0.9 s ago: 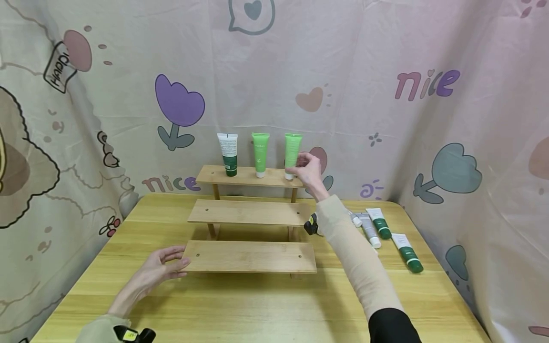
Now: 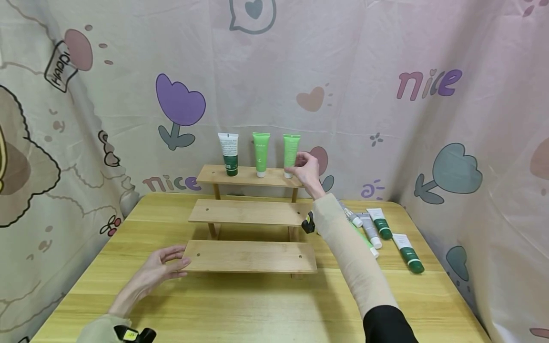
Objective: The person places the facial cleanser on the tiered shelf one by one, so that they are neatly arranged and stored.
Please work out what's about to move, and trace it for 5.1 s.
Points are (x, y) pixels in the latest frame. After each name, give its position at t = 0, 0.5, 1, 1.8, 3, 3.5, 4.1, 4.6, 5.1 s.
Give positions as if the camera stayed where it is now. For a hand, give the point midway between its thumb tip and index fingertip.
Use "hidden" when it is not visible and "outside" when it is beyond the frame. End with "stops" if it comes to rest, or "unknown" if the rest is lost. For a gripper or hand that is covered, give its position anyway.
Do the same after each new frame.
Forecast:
light green tube: (365, 239) (365, 239) (365, 239) (365, 239) (354, 236) (351, 243) stops
right hand: (284, 163) (284, 163) (284, 163) (329, 206) (362, 244) (360, 245) (357, 248) (357, 253) (356, 254)

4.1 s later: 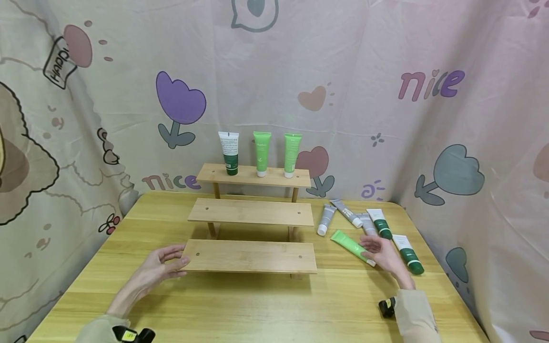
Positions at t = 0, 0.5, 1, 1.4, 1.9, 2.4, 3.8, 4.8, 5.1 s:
light green tube: (353, 247) (352, 247) (352, 247) (352, 246) (351, 237) (349, 224) (315, 192) (278, 177) (270, 176)
right hand: (357, 249) (357, 254) (356, 255) (356, 253) (354, 245) (352, 233) (312, 201) (271, 187) (264, 188)

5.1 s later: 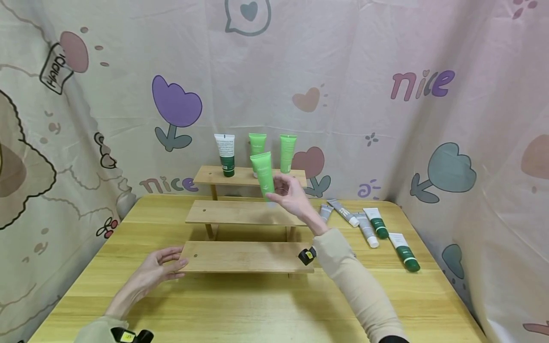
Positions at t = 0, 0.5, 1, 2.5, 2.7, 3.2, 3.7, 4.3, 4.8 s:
light green tube: (265, 176) (254, 178) (242, 181) (223, 188) stops
right hand: (260, 189) (247, 191) (235, 192) (215, 197) (214, 196) (213, 196) (212, 196) (220, 197) (262, 210)

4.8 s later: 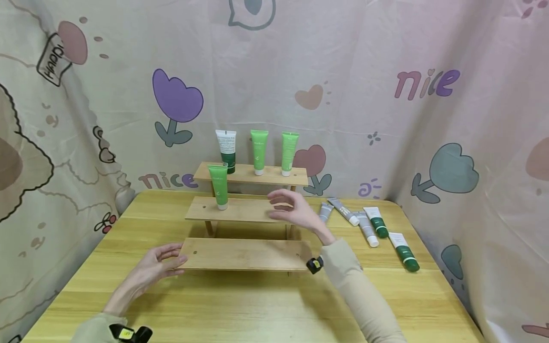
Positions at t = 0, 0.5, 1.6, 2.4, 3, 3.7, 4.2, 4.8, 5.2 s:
white and dark green tube: (403, 252) (403, 252) (403, 252) (403, 251) (402, 250) (402, 250) (401, 248) (402, 240) (399, 234)
right hand: (263, 208) (305, 217) (393, 246) (400, 251) (405, 252) (407, 252) (408, 252) (408, 247) (403, 242)

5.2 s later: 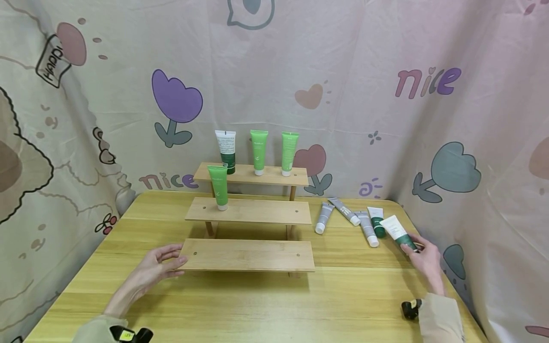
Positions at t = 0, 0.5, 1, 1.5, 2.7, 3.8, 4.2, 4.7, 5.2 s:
white and dark green tube: (400, 234) (383, 222) (361, 211) (340, 201) (301, 192) (276, 187) (269, 186) (263, 187) (257, 187)
right hand: (404, 242) (386, 230) (363, 218) (341, 209) (297, 196) (269, 191) (263, 191) (255, 191) (249, 190)

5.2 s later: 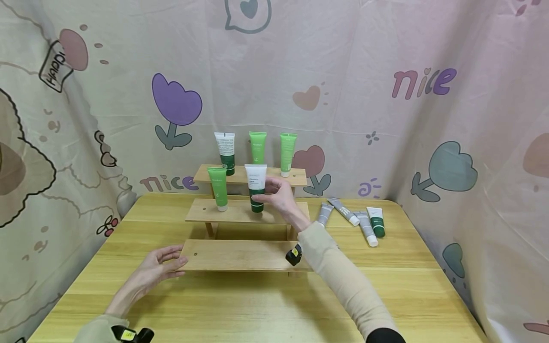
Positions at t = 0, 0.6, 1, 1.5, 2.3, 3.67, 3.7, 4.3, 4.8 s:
right hand: (248, 190) (247, 191) (246, 192) (246, 193) (245, 194) (281, 209) (283, 209) (321, 216) (354, 230)

